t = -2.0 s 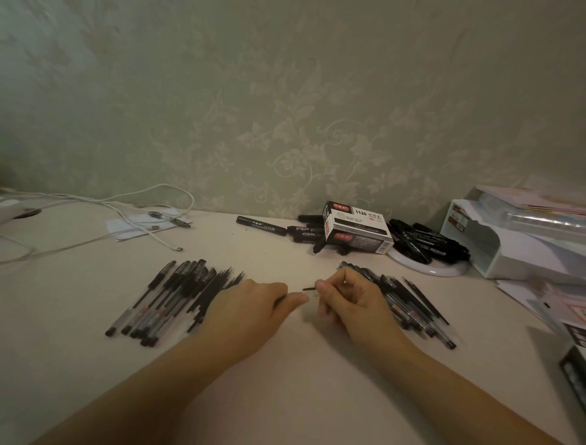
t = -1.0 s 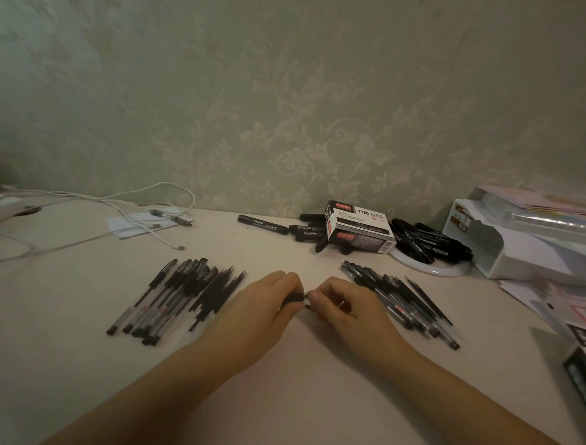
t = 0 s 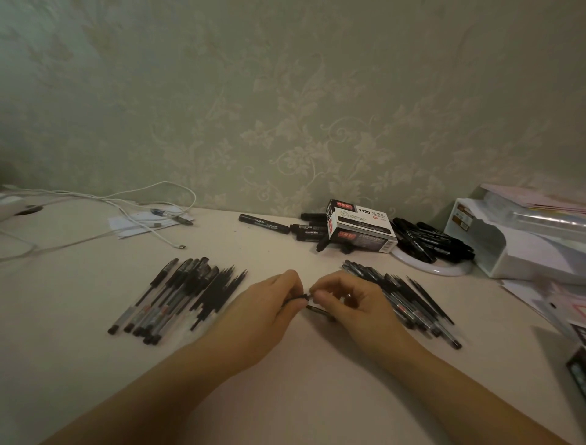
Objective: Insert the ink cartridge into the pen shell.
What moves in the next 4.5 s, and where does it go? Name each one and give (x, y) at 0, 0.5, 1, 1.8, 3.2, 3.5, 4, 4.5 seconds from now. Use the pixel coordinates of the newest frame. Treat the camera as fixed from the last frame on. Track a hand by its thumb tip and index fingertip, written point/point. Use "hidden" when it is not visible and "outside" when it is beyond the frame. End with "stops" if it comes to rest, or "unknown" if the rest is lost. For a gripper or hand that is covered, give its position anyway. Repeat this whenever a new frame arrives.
clear pen barrel with black grip: (291, 299) (293, 296) (287, 295) (287, 293) (283, 294) (267, 286) (226, 277) (243, 283)
silver pen nose cone: (309, 296) (311, 293) (318, 296) (328, 300) stops
thin ink cartridge: hidden hidden (309, 289) (312, 282) (409, 290) stops
left hand: (308, 298)/(302, 302) (305, 295)/(301, 301) (300, 290)/(297, 295) (302, 287)/(301, 292) (300, 287)/(305, 278) (285, 280)/(285, 270) (233, 279)/(219, 286) (226, 266)/(222, 276)
right hand: (313, 294)/(310, 294) (310, 294)/(310, 279) (331, 282)/(327, 279) (324, 277)/(317, 279) (404, 278)/(406, 282) (392, 271)/(391, 273) (329, 291)/(325, 295) (325, 294)/(322, 298)

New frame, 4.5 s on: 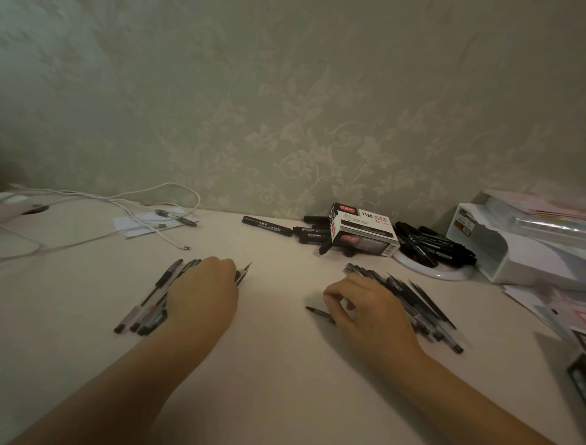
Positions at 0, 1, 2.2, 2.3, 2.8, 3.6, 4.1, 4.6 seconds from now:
clear pen barrel with black grip: (247, 285) (286, 301) (285, 302) (286, 303) (285, 303) (289, 305) (289, 299) (292, 305)
silver pen nose cone: (331, 303) (331, 303) (331, 303) (331, 303) (324, 300) (314, 296) (314, 294) (318, 300)
thin black ink cartridge: (240, 277) (351, 271) (348, 271) (333, 277) (306, 292) hidden hidden hidden
left hand: (231, 268)/(227, 277) (312, 293)/(303, 307) (312, 294)/(309, 308) (313, 296)/(309, 308) (314, 295)/(309, 303) (311, 298)/(316, 298) (312, 297)/(315, 295) (316, 302)/(318, 297)
right hand: (329, 297)/(325, 300) (375, 259)/(363, 262) (363, 256)/(353, 262) (352, 261)/(341, 266) (330, 301)/(320, 289) (315, 300)/(310, 293) (315, 291)/(313, 293) (318, 290)/(317, 297)

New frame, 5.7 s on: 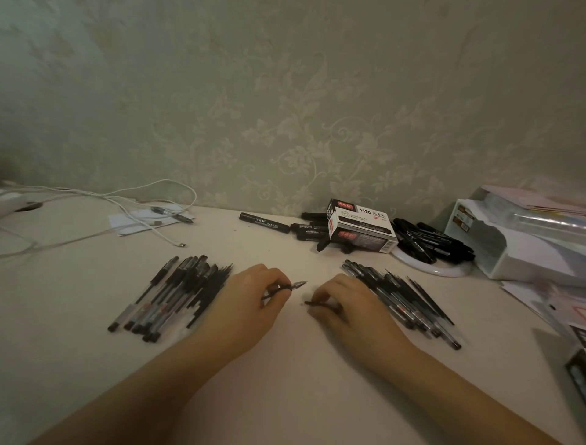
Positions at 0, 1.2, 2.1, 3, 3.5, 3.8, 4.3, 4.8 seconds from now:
clear pen barrel with black grip: (273, 292) (289, 304) (175, 270) hidden hidden hidden hidden hidden
pen cap with black clip: (321, 306) (319, 302) (188, 254) hidden hidden hidden hidden hidden
clear pen barrel with black grip: hidden hidden hidden (386, 326) (366, 311) (306, 296) (289, 302) (281, 289)
pen cap with black clip: (350, 295) (350, 295) (350, 295) (350, 295) (332, 274) (338, 272) (330, 276) (321, 279)
left hand: (291, 286)/(293, 284) (309, 307)/(303, 299) (178, 258)/(173, 265) (283, 292)/(281, 289) (293, 294)/(292, 297) (304, 285)/(302, 294) (309, 298)/(302, 303) (309, 287)/(270, 302)
right hand: (309, 307)/(310, 302) (311, 306)/(308, 299) (316, 296)/(309, 280) (356, 280)/(364, 283) (334, 278)/(341, 284) (324, 282)/(321, 279) (308, 292)/(306, 298) (324, 279)/(322, 280)

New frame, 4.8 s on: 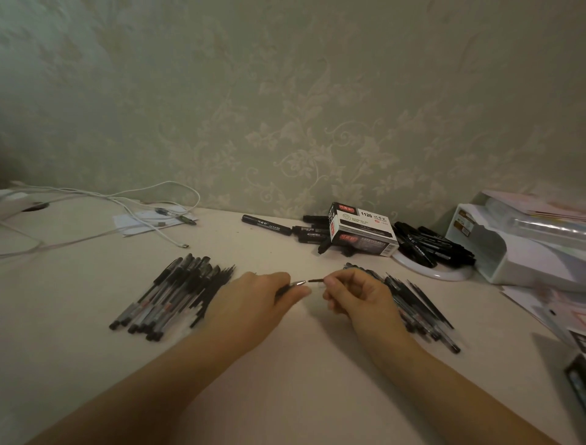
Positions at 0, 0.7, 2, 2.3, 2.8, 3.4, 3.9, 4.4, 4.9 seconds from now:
clear pen barrel with black grip: (282, 291) (283, 294) (292, 300) (293, 297) (293, 297) (290, 294) (290, 292) (301, 293) (296, 293)
pen cap with black clip: (322, 281) (319, 298) hidden hidden hidden (322, 302) stops
silver pen nose cone: (300, 283) (303, 285) (311, 299) (312, 296) (312, 295) hidden hidden (317, 310) (317, 310)
thin ink cartridge: hidden hidden hidden hidden hidden (310, 289) (305, 287) (320, 280) (360, 263)
left hand: (310, 289)/(271, 303) (294, 290)/(292, 290) (310, 297)/(315, 298) (308, 295)/(311, 297) (306, 296)/(309, 297) (302, 291)/(315, 282) (298, 289)/(314, 281) (307, 291)/(327, 270) (302, 291)/(320, 272)
right hand: (325, 281)/(323, 282) (322, 294)/(325, 296) (314, 295)/(312, 295) (315, 289)/(313, 296) (313, 298)/(312, 290) (324, 287)/(328, 290) (310, 296)/(309, 291) (334, 270)/(323, 269) (367, 255)/(360, 254)

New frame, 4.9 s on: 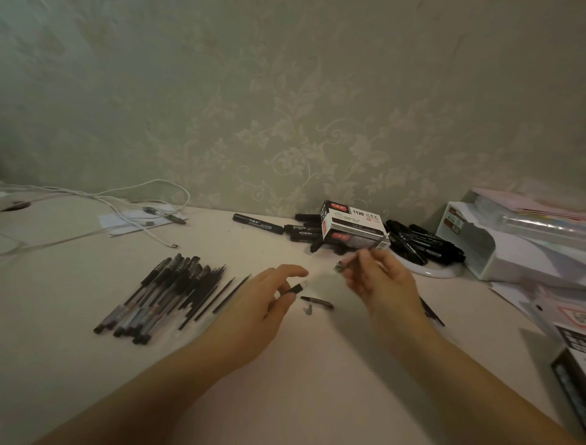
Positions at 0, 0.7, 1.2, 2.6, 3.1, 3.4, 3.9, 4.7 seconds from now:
clear pen barrel with black grip: (287, 293) (230, 273) (232, 285) (275, 293) (276, 295) (277, 295) (280, 300) (292, 298)
silver pen nose cone: (308, 309) (308, 309) (308, 309) (308, 309) (308, 309) (306, 303) (303, 292) (303, 297)
thin ink cartridge: (352, 261) (400, 290) (403, 292) hidden hidden hidden hidden hidden
thin black ink cartridge: (231, 295) (231, 295) (243, 287) (335, 271) (299, 285) (298, 284) hidden hidden
left hand: (293, 290)/(312, 271) (237, 270)/(237, 265) (235, 279)/(227, 286) (296, 285)/(307, 283) (300, 289)/(308, 287) (298, 289)/(307, 286) (301, 294)/(314, 296) (295, 295)/(307, 314)
right hand: (359, 254)/(352, 252) (394, 281)/(395, 283) (312, 295)/(309, 300) (362, 257)/(349, 263) (300, 298)/(300, 283) (304, 312)/(301, 311) (305, 296)/(302, 289) (306, 299)/(305, 289)

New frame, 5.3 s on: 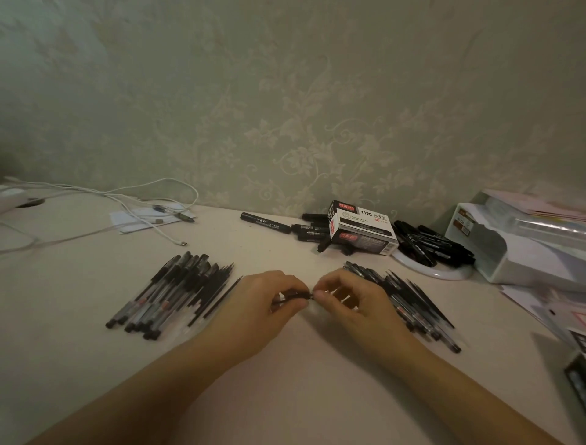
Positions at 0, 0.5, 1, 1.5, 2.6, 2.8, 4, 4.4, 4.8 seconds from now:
clear pen barrel with black grip: (287, 296) (288, 297) (278, 285) (279, 292) (293, 295) (291, 292) hidden hidden hidden
pen cap with black clip: (319, 299) (319, 299) (319, 299) (327, 289) (323, 296) (324, 293) hidden hidden hidden
silver pen nose cone: (311, 295) (309, 287) (306, 278) (306, 292) hidden hidden hidden hidden hidden
capped black gel pen: hidden hidden hidden hidden hidden hidden (380, 301) (378, 306) (335, 307)
left hand: (309, 299)/(317, 292) (310, 299)/(318, 292) (294, 284)/(299, 278) (292, 291)/(299, 286) (304, 295)/(295, 295) (304, 293)/(296, 292) (251, 262)/(245, 267) (287, 291)/(286, 295) (302, 285)/(306, 292)
right hand: (314, 293)/(313, 292) (314, 294)/(313, 302) (315, 295)/(319, 283) (325, 292)/(320, 289) (314, 301)/(310, 293) (314, 297)/(310, 285) (357, 278)/(365, 275) (357, 281)/(370, 279) (317, 282)/(325, 297)

